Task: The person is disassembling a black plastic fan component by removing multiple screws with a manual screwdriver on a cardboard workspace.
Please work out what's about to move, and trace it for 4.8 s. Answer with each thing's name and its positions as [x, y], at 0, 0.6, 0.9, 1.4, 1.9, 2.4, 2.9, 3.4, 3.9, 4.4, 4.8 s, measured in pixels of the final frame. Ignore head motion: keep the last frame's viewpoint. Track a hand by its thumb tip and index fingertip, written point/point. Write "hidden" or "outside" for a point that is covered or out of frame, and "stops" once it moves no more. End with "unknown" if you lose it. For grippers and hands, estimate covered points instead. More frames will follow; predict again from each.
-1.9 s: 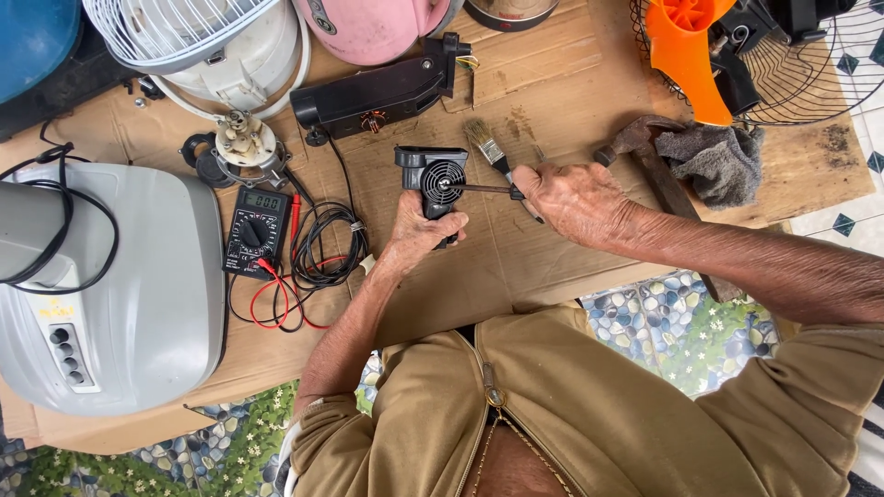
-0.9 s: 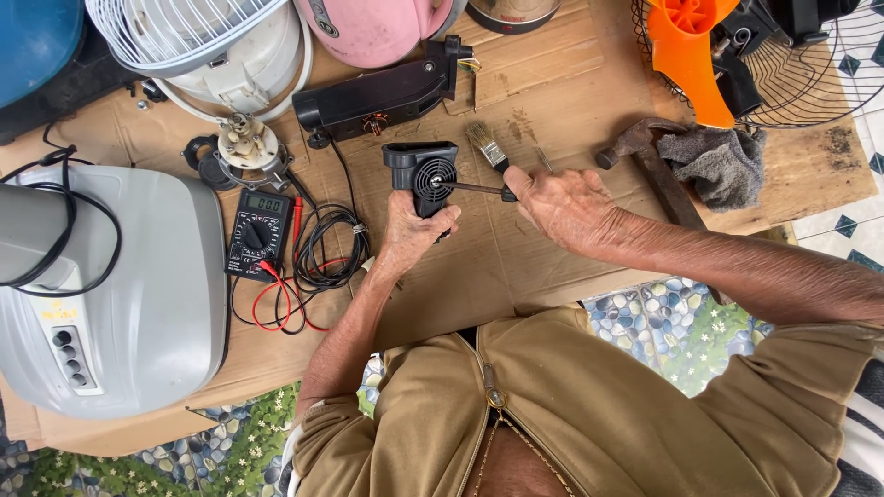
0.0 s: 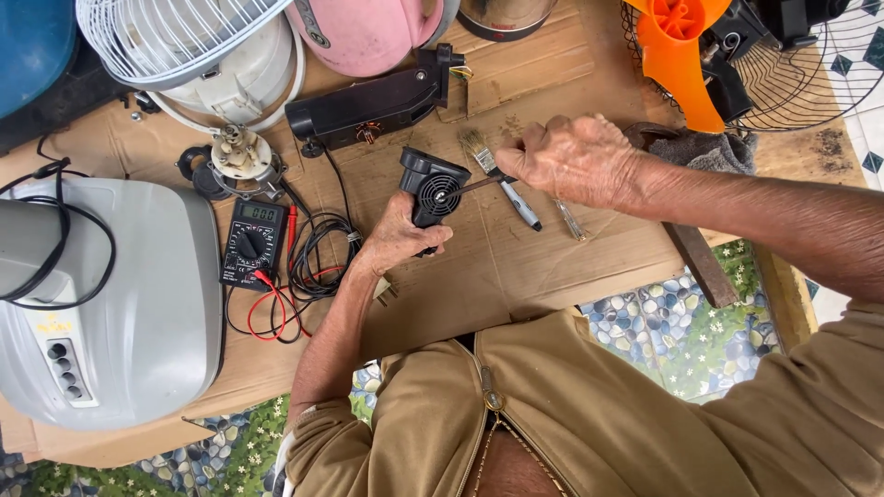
black plastic fan neck bracket: [434, 189] [457, 217] [465, 226] [441, 188] [430, 178] [394, 172] [398, 174] [399, 175] [395, 180] [408, 178] [416, 180]
black-handled screwdriver: [497, 175] [478, 185] [472, 207] [472, 184] [460, 184] [485, 185] [472, 227] [470, 230] [465, 237] [488, 217] [501, 207]
left hand: [447, 231]/[444, 226] [450, 263]/[458, 240] [461, 266]/[469, 232] [454, 230]/[445, 192] [459, 212]/[423, 167] [439, 201]/[425, 183] [438, 200]/[435, 187] [439, 203]/[440, 194] [442, 208]/[437, 199] [437, 217]/[424, 187] [449, 217]/[444, 202]
right hand: [532, 147]/[524, 145] [490, 140]/[493, 147] [468, 161]/[479, 160] [506, 145]/[504, 143] [510, 164]/[506, 161] [498, 198]/[504, 198] [485, 221]/[479, 248] [482, 222]/[475, 251] [480, 229]/[471, 257] [504, 213]/[499, 235] [516, 205]/[519, 227]

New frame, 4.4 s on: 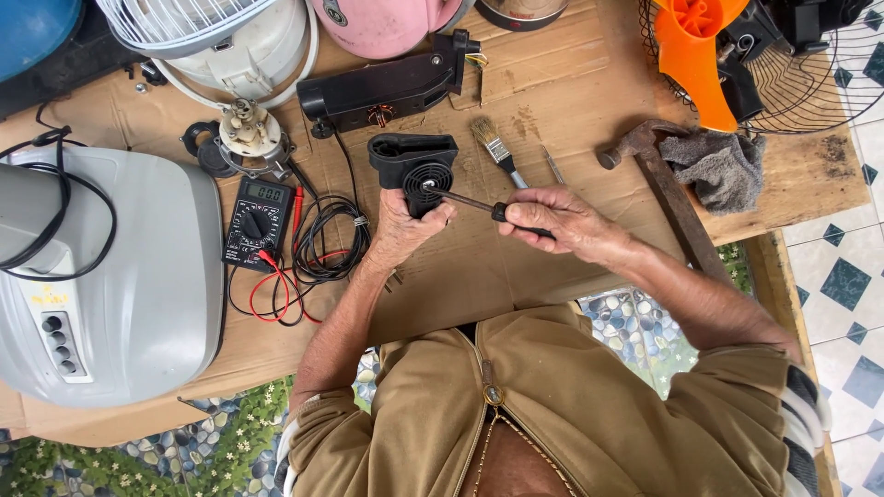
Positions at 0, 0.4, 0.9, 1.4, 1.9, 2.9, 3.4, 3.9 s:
black plastic fan neck bracket: [417, 168] [425, 170] [415, 170] [414, 170] [421, 165] [453, 200] [433, 164] [420, 164]
black-handled screwdriver: [497, 211] [512, 201] [496, 225] [493, 226] [502, 205] [470, 215] [451, 222] [509, 171]
left hand: [445, 209]/[433, 178] [457, 210]/[453, 194] [450, 195]/[434, 176] [450, 198]/[433, 177] [445, 199]/[438, 178] [459, 221]/[458, 200] [458, 200]/[439, 175] [454, 197]/[437, 184]
right hand: [514, 208]/[508, 230] [528, 199]/[529, 222] [511, 217]/[503, 244] [509, 218]/[497, 246] [514, 199]/[510, 223] [496, 152]/[501, 165] [468, 197]/[474, 193] [524, 169]/[530, 160]

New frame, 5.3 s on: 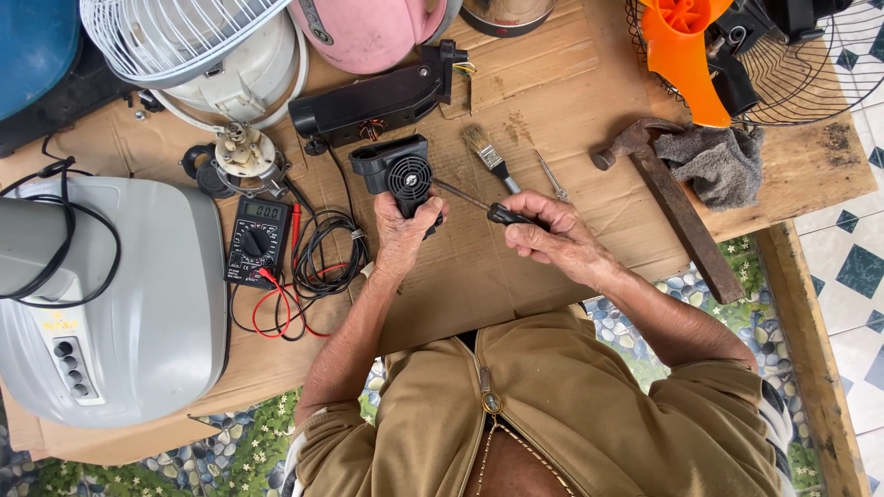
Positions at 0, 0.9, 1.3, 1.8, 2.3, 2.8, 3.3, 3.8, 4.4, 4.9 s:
black plastic fan neck bracket: [401, 173] [412, 177] [421, 178] [429, 183] [437, 183] [439, 182] [455, 198] [464, 179] [412, 174] [409, 173]
black-handled screwdriver: [495, 211] [490, 221] [499, 213] [512, 210] [520, 202] [521, 196] [512, 178] [506, 177] [497, 176] [492, 216]
left hand: [440, 198]/[428, 190] [452, 211]/[424, 184] [447, 214]/[432, 185] [455, 220]/[442, 188] [450, 221]/[444, 199] [452, 224]/[444, 200] [453, 238]/[455, 216] [471, 217]/[453, 215] [443, 206]/[432, 194] [449, 204]/[434, 189]
right hand: [509, 228]/[502, 216] [511, 227]/[493, 228] [520, 223]/[504, 217] [532, 223]/[521, 211] [540, 215]/[530, 197] [538, 207]/[525, 186] [540, 166]/[522, 155] [461, 195]/[458, 205] [518, 172]/[519, 159] [507, 221]/[498, 227]

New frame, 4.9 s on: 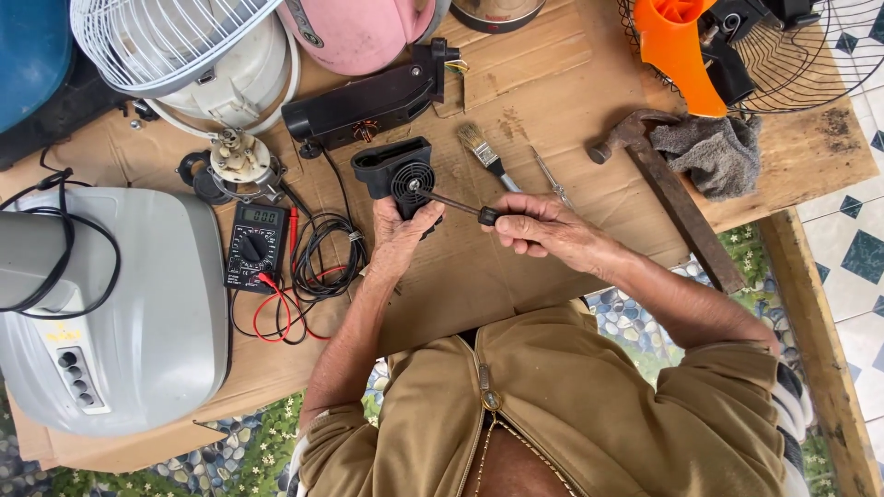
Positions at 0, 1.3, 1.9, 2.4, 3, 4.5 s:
black plastic fan neck bracket: [402, 175] [403, 175] [411, 178] [439, 201] [429, 241] [400, 175]
black-handled screwdriver: [485, 215] [483, 210] [493, 182] [491, 174] hidden [481, 221]
left hand: [443, 205]/[427, 191] [447, 206]/[436, 192] [442, 214]/[422, 176] [441, 249]/[445, 226] [446, 232]/[442, 213] [434, 201]/[424, 173]
right hand: [500, 220]/[492, 226] [498, 211]/[489, 227] [506, 179]/[504, 189] [510, 165]/[506, 155] [434, 182]/[444, 181] [497, 221]/[487, 238]

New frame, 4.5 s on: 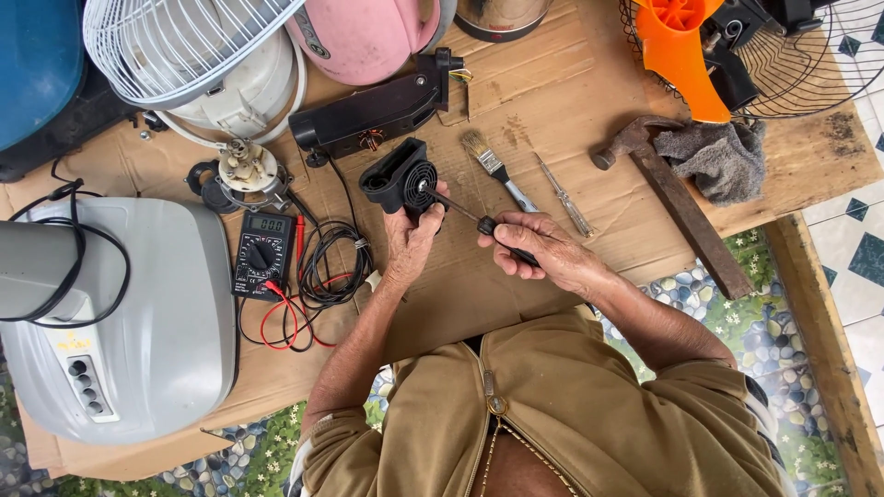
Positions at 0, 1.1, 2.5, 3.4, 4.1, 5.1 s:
black plastic fan neck bracket: [405, 179] [393, 180] [422, 206] [406, 187] stops
black-handled screwdriver: [485, 225] [466, 223] [483, 189] [500, 183] [488, 220] [489, 223]
left hand: [438, 205]/[428, 178] [434, 196]/[413, 169] [430, 260]/[431, 219] [429, 220]/[424, 199] [433, 219]/[423, 181] [441, 217]/[441, 200]
right hand: [500, 225]/[491, 242] [477, 235]/[467, 246] [506, 170]/[496, 157] [520, 195]/[528, 178] [503, 226]/[491, 241] [500, 234]/[495, 248]

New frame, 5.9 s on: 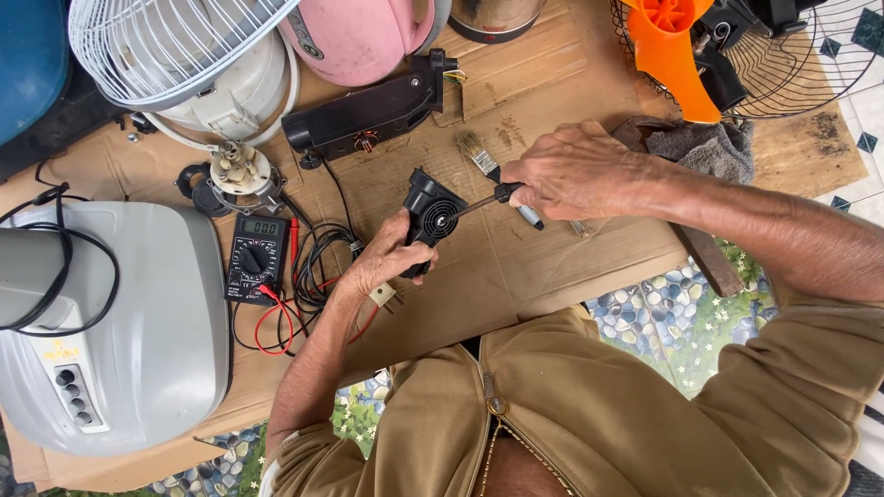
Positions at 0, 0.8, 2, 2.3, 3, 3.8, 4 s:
black plastic fan neck bracket: [432, 214] [420, 182] [395, 178] [392, 179] [389, 190] [385, 178] [390, 182]
black-handled screwdriver: [500, 195] hidden [471, 230] [465, 235] [456, 246] [466, 221] [475, 209]
left hand: [430, 252]/[436, 217] [434, 221]/[439, 201] [432, 204]/[410, 166] [432, 202]/[412, 168] [430, 193]/[410, 171] [418, 214]/[413, 184] [418, 224]/[415, 196]
right hand: [519, 195]/[529, 190] [436, 198]/[451, 187] [484, 235]/[471, 241] [477, 243]/[463, 248] [460, 271]/[452, 270] [468, 236]/[465, 233] [483, 224]/[487, 211]

